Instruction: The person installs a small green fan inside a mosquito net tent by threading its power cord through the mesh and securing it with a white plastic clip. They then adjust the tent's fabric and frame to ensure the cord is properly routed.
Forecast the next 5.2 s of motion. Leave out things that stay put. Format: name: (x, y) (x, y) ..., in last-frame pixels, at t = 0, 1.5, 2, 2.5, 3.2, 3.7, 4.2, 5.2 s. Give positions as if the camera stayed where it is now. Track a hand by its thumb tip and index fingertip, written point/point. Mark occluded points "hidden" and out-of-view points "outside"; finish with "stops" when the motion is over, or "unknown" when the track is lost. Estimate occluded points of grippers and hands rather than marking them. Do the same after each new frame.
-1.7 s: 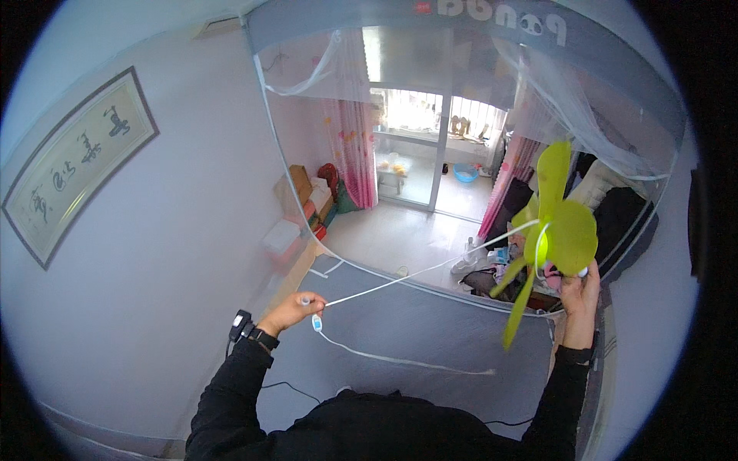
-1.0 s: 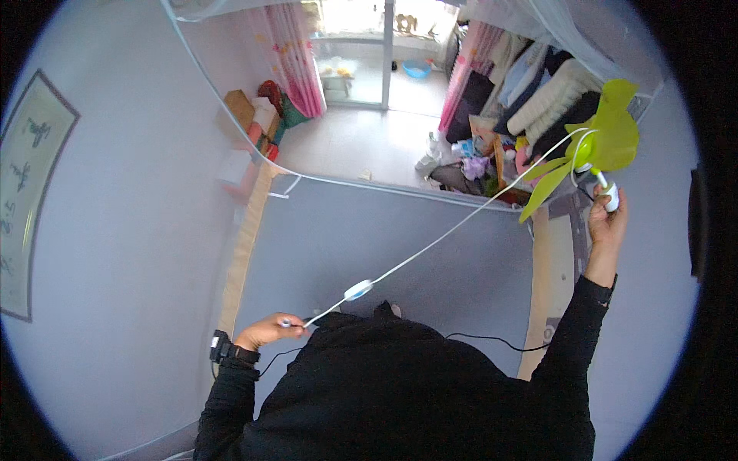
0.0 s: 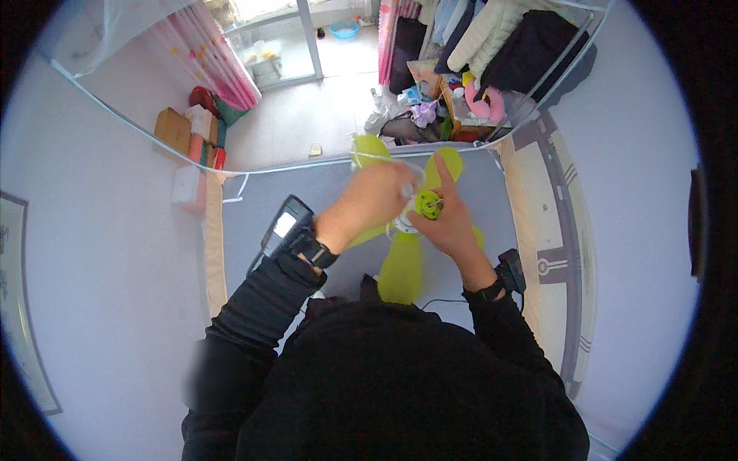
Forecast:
green fan with white cord: (413, 214) (292, 99) (298, 84) (316, 88) (328, 73) (306, 78) (251, 78) (216, 94)
small white plastic clip: (407, 190) (240, 189) (241, 187) (241, 185) hidden hidden hidden hidden
left hand: (400, 190)/(415, 176) (244, 181)/(247, 185) (246, 181)/(246, 185) (243, 183)/(243, 185) (151, 159)/(151, 166) (150, 160)/(151, 168) (162, 150)/(164, 157) (171, 144)/(171, 149)
right hand: (415, 215)/(427, 180) (298, 89)/(302, 82) (304, 75)/(306, 69) (320, 79)/(323, 75) (337, 66)/(339, 59) (308, 66)/(313, 61) (253, 67)/(254, 62) (217, 85)/(217, 80)

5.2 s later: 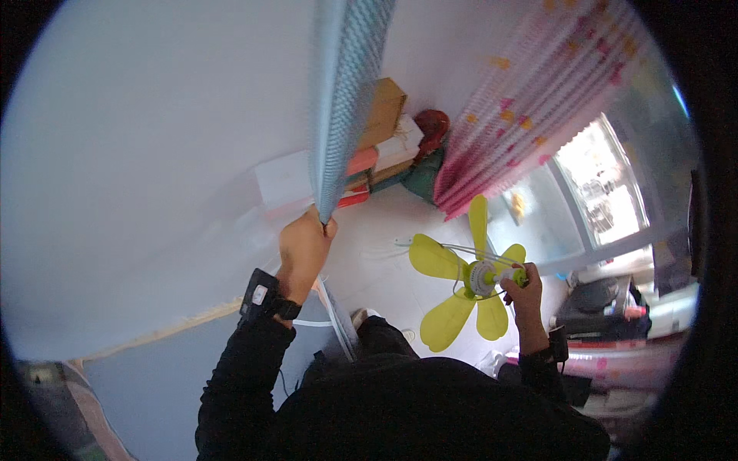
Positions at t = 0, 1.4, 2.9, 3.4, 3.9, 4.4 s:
green fan with white cord: (480, 278) (439, 238) (425, 225) (432, 232) (469, 247) (488, 242)
left hand: (331, 218)/(318, 219) (356, 280)/(338, 289) (462, 409)/(455, 409) (466, 412)/(457, 413) (467, 421)/(454, 424) (481, 400)/(466, 396)
right hand: (503, 279)/(512, 268) (447, 232)/(444, 219) (421, 212)/(419, 202) (430, 215)/(429, 209) (463, 240)/(461, 231) (484, 224)/(487, 211)

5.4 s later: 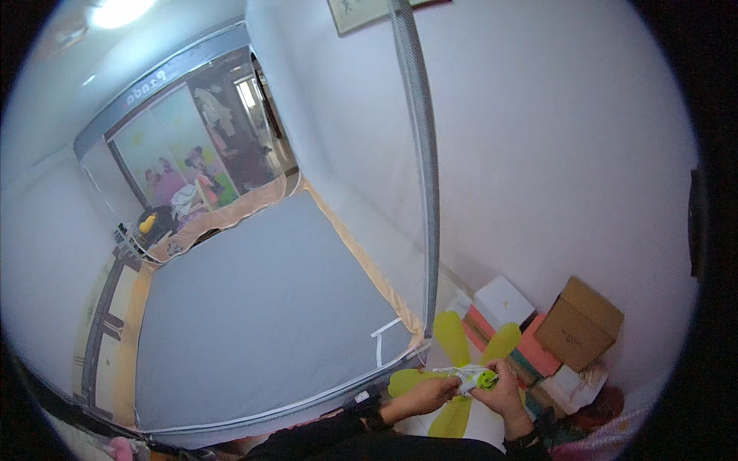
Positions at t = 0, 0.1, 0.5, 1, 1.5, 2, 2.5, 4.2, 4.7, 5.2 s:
green fan with white cord: (470, 379) (473, 373) (478, 356) (494, 326) (504, 313) (507, 325) (504, 339) stops
mosquito net tent: (242, 230) (242, 230) (242, 230) (242, 230) (242, 230) (242, 230) (242, 230) (242, 230) (165, 218) (169, 181)
left hand: (458, 392)/(457, 388) (457, 382)/(456, 380) (465, 368)/(468, 360) (503, 326)/(501, 323) (480, 331)/(478, 332) (476, 338)/(473, 340) (481, 334)/(475, 336) (419, 353)/(417, 356) (363, 387)/(363, 384) (340, 407)/(342, 402)
right hand: (469, 389)/(489, 366) (469, 383)/(490, 357) (471, 356)/(493, 341) (506, 314)/(512, 301) (511, 304)/(512, 295) (517, 313)/(513, 308) (484, 323)/(477, 324) (467, 321)/(466, 320) (427, 229)/(423, 219) (421, 222)/(427, 222)

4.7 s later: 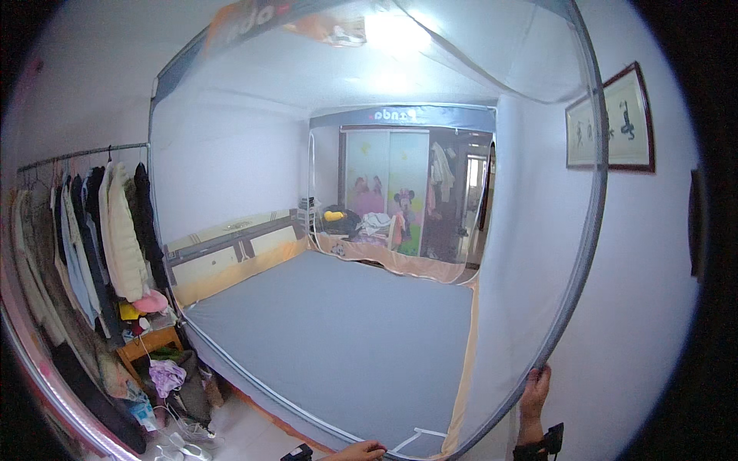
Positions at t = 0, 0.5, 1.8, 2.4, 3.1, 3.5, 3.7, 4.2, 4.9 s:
mosquito net tent: (363, 230) (387, 208) (387, 229) (391, 290) (368, 338) (374, 377) (397, 387) (414, 404) (439, 413)
left hand: (382, 451)/(383, 450) (353, 449)/(357, 447) (401, 450)/(401, 450) outside outside outside outside outside outside
right hand: (536, 370)/(538, 362) (536, 362)/(539, 365) (522, 373)/(518, 377) (529, 375)/(521, 378) (537, 375)/(533, 372) (520, 390)/(518, 384) (488, 416)/(489, 414) (455, 439)/(459, 437) outside

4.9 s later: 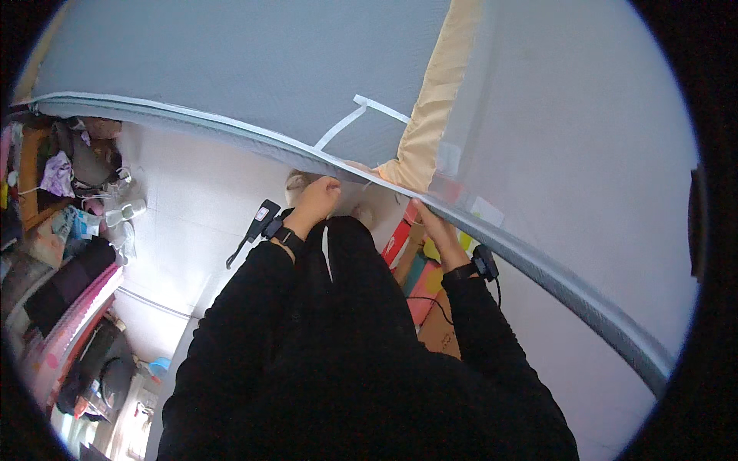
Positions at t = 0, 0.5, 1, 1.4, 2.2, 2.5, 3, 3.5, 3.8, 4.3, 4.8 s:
mosquito net tent: (415, 92) (425, 116) (425, 119) (425, 119) (413, 120) (416, 121) (413, 123) (396, 104) (387, 76) (359, 63) (302, 56)
left hand: (339, 189)/(337, 183) (362, 161)/(363, 165) (365, 164)/(364, 172) (361, 161)/(351, 160) (358, 160)/(354, 152) (385, 183)/(385, 178) (366, 177)/(366, 174) (337, 149)/(354, 143) (335, 149)/(351, 146) (317, 160)/(342, 159) (328, 163)/(360, 157)
right hand: (416, 200)/(420, 194) (395, 184)/(399, 176) (388, 175)/(390, 168) (391, 172)/(383, 179) (394, 177)/(392, 172) (395, 175)/(393, 172) (402, 174)/(401, 170) (410, 170)/(404, 162) (403, 154)/(389, 151) (406, 163)/(397, 164) (410, 162)/(408, 168)

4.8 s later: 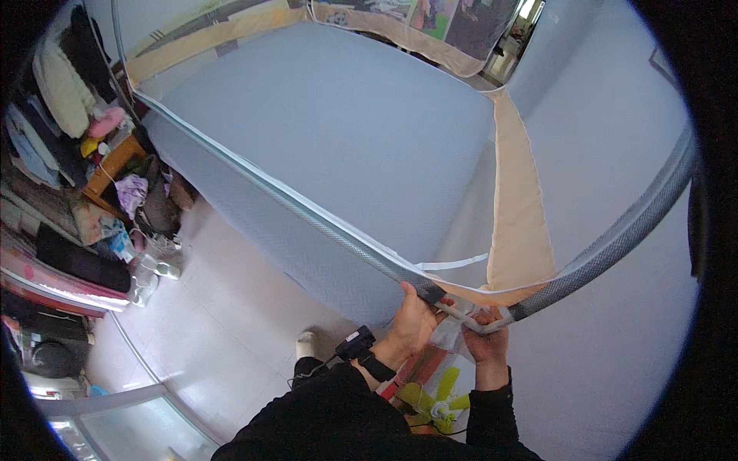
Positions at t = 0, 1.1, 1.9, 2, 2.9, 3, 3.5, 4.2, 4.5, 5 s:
mosquito net tent: (404, 150) (387, 52) (390, 57) (389, 61) (464, 177) (468, 183) (461, 191) (436, 144) (454, 133) (441, 124)
left hand: (404, 279)/(442, 282) (392, 255)/(414, 265) (389, 257)/(417, 271) (387, 255)/(415, 273) (392, 246)/(419, 252) (401, 245)/(427, 251) (450, 285)/(452, 302) (446, 302)/(451, 285) (441, 307)/(444, 288) (425, 286)/(430, 281)
right hand: (497, 303)/(494, 309) (469, 290)/(462, 291) (468, 275)/(453, 279) (469, 275)/(455, 278) (494, 271)/(470, 273) (498, 272)/(472, 275) (497, 277)/(471, 283) (483, 297)/(467, 288) (491, 277)/(499, 254) (554, 235)/(547, 236)

